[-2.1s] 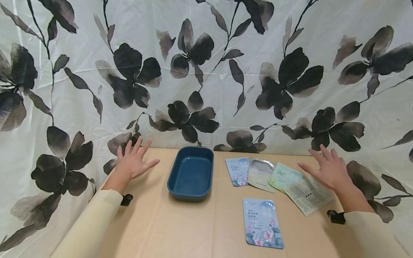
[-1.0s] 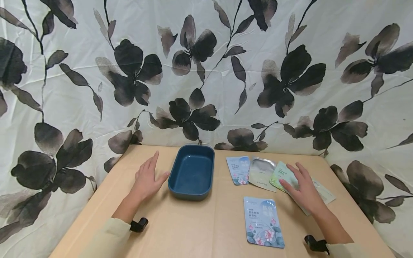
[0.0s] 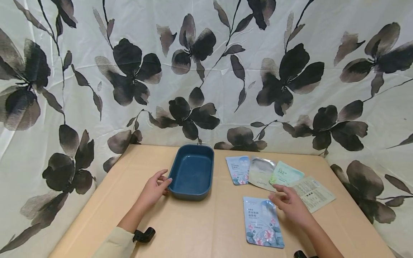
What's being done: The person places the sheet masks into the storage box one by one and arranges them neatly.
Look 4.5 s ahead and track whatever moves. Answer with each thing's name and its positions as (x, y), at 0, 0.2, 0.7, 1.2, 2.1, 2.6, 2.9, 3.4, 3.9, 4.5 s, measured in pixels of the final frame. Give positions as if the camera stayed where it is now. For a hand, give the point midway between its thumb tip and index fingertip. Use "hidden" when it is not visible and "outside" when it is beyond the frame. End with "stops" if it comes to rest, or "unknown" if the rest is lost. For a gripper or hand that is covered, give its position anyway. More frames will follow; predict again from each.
right hand: (271, 191) (270, 194) (267, 200) stops

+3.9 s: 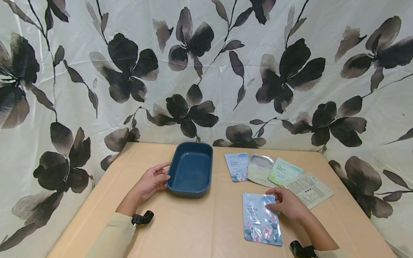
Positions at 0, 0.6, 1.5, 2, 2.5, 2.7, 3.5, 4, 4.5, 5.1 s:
blue floral sheet mask packet: (261, 219) (261, 218) (259, 220) (256, 218) (251, 216) (248, 214) (241, 206) (236, 199) (228, 193) (217, 188)
right hand: (266, 203) (265, 201) (262, 202) (259, 200) (256, 197) (255, 195) (249, 189) (244, 183) (236, 177) (225, 172)

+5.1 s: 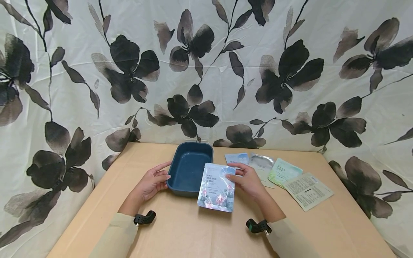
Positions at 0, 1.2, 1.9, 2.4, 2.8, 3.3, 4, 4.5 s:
blue floral sheet mask packet: (217, 187) (200, 172) (193, 166) (191, 170) (191, 172) (191, 173) (192, 173) (191, 177)
right hand: (226, 171) (209, 157) (201, 152) (196, 156) (196, 159) (198, 160) (200, 160) (203, 160)

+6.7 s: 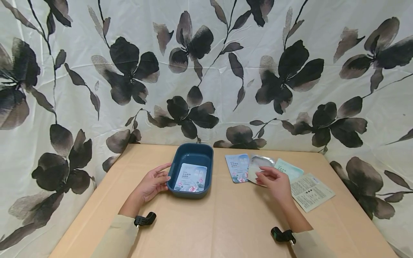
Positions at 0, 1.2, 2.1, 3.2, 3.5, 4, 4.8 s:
right hand: (258, 172) (289, 174) (313, 178) (326, 185) (327, 189) (328, 191) (328, 194)

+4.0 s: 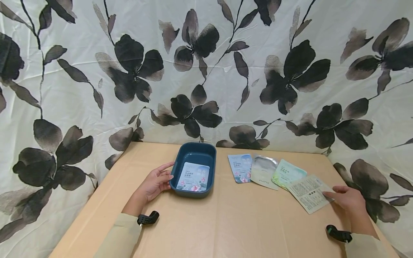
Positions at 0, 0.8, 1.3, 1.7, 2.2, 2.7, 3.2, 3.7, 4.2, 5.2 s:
cream sheet mask packet with printed text: (312, 193) (312, 196) (312, 196) (311, 195) (311, 192) (312, 193) (310, 199) (310, 199) (307, 196) (300, 197)
right hand: (332, 193) (331, 196) (331, 196) (331, 196) (328, 192) (330, 193) (330, 196) (327, 194) (324, 190) (315, 188)

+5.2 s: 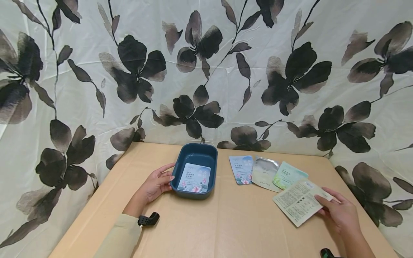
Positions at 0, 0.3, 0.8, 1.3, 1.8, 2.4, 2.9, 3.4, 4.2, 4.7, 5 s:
cream sheet mask packet with printed text: (302, 201) (300, 202) (294, 199) (288, 198) (281, 197) (273, 197) (265, 194) (259, 189) (247, 182) (238, 180) (231, 178)
right hand: (317, 192) (315, 191) (309, 188) (302, 185) (295, 184) (287, 182) (278, 180) (272, 175) (258, 167) (249, 164) (243, 163)

